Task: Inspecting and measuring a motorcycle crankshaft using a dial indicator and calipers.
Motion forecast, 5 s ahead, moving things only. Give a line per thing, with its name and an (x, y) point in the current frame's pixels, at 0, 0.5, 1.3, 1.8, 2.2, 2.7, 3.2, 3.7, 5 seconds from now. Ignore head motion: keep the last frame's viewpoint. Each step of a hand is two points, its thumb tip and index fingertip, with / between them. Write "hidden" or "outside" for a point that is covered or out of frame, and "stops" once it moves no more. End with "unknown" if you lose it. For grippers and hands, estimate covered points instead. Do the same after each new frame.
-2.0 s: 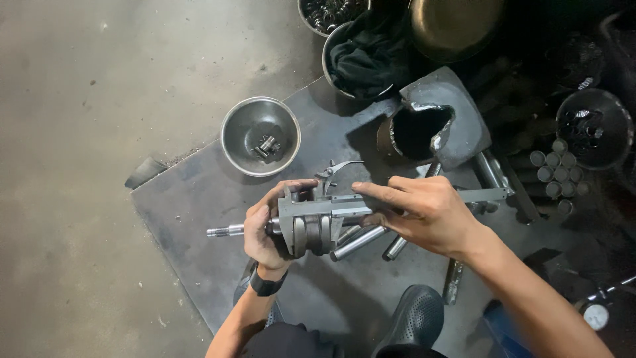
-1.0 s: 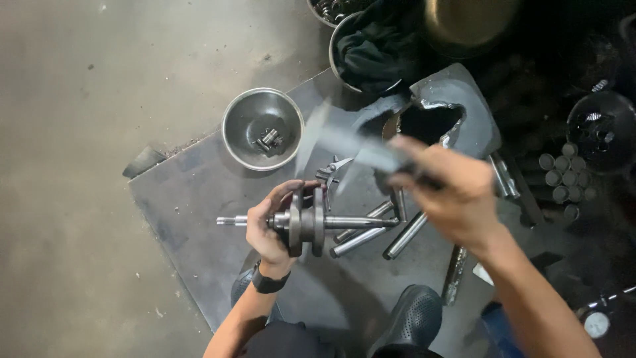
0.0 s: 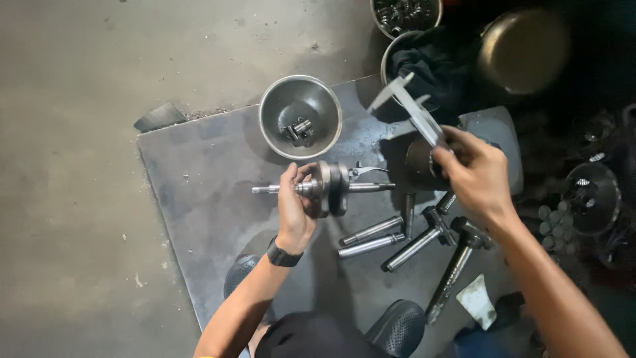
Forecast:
motorcycle crankshaft: (328, 189) (247, 192) (354, 193) (367, 197) (349, 199) (334, 203) (402, 123) (430, 154) (487, 161)
steel vernier caliper: (429, 127) (315, 109) (309, 130) stops
steel pipe stand with notched plate: (472, 149) (472, 149) (472, 149) (472, 149) (472, 149) (470, 154) (497, 167) stops
large steel hammer: (457, 261) (457, 261) (457, 261) (457, 261) (457, 261) (457, 261) (457, 261) (457, 261) (499, 273)
short steel punch rod: (409, 215) (409, 215) (409, 215) (409, 215) (409, 215) (409, 215) (409, 215) (424, 217) (507, 149)
left hand: (290, 164)/(316, 163) (202, 171)/(236, 166) (319, 168)/(346, 167) (343, 178)/(365, 175) (326, 182)/(342, 170) (313, 180)/(338, 177) (395, 90)/(410, 92) (423, 132)/(431, 130) (501, 169)/(499, 155)
right hand: (436, 151)/(441, 127) (321, 122)/(322, 108) (391, 222)/(391, 206) (387, 235)/(403, 192) (399, 225)/(406, 194) (417, 174)/(423, 167) (405, 214)/(413, 201) (419, 224)/(423, 218) (504, 229)/(519, 227)

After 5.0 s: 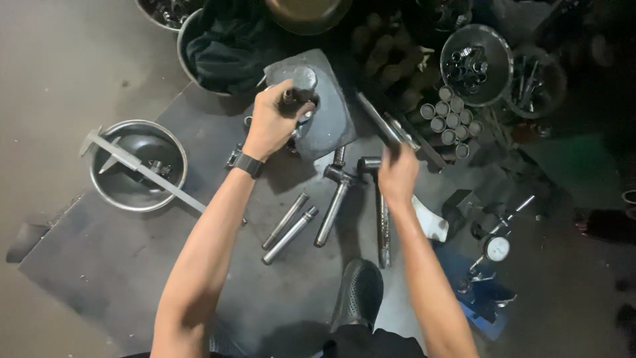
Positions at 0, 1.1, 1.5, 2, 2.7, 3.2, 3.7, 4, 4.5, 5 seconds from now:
motorcycle crankshaft: (295, 107) (292, 102) (290, 104) (291, 102) (296, 109) (291, 108) (279, 122) (231, 145) (300, 213) (162, 225)
large steel hammer: (383, 199) (369, 89) (359, 86) (384, 142) (403, 186) (378, 193) stops
short steel punch rod: (304, 85) (308, 82) (302, 86) (309, 82) (295, 76) (300, 79) (324, 192) (317, 194) (306, 197) (296, 200)
left hand: (314, 107)/(302, 95) (311, 102)/(305, 88) (312, 105)/(307, 85) (313, 102)/(309, 79) (309, 102)/(308, 92) (300, 107)/(303, 97) (249, 82)/(266, 107) (165, 89)/(196, 118) (297, 233)/(291, 205) (111, 221)/(145, 188)
right hand: (380, 150)/(392, 140) (369, 83)/(364, 113) (345, 84)/(350, 116) (399, 122)/(406, 128) (396, 189)/(405, 194) (307, 98)/(317, 50) (322, 197)/(327, 191) (296, 190)/(299, 165) (321, 181)/(305, 154) (178, 230)/(174, 188)

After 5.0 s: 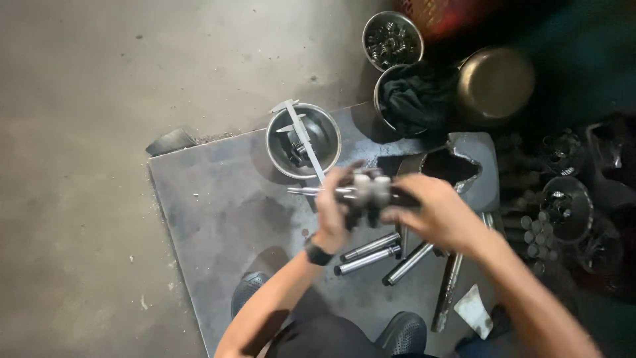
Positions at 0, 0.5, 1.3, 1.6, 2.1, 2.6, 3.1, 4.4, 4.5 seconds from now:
motorcycle crankshaft: (366, 195) (239, 217) (393, 244) (395, 247) (387, 246) (386, 249) (388, 249) (253, 201) (270, 203)
steel vernier caliper: (305, 141) (308, 135) (486, 261) (484, 256) (470, 248) (462, 248) (456, 246) (305, 147) (305, 147)
left hand: (336, 172)/(361, 162) (213, 204)/(237, 190) (368, 224)/(396, 206) (374, 228)/(398, 209) (364, 226)/(388, 210) (362, 228)/(385, 212) (365, 226)/(385, 210) (223, 181)/(253, 176) (242, 183)/(272, 175)
right hand: (384, 205)/(394, 174) (306, 136)/(317, 129) (472, 276)/(478, 229) (465, 270)/(468, 229) (449, 262)/(455, 222) (443, 262)/(446, 224) (441, 261)/(441, 223) (374, 144)/(389, 134) (399, 155)/(423, 151)

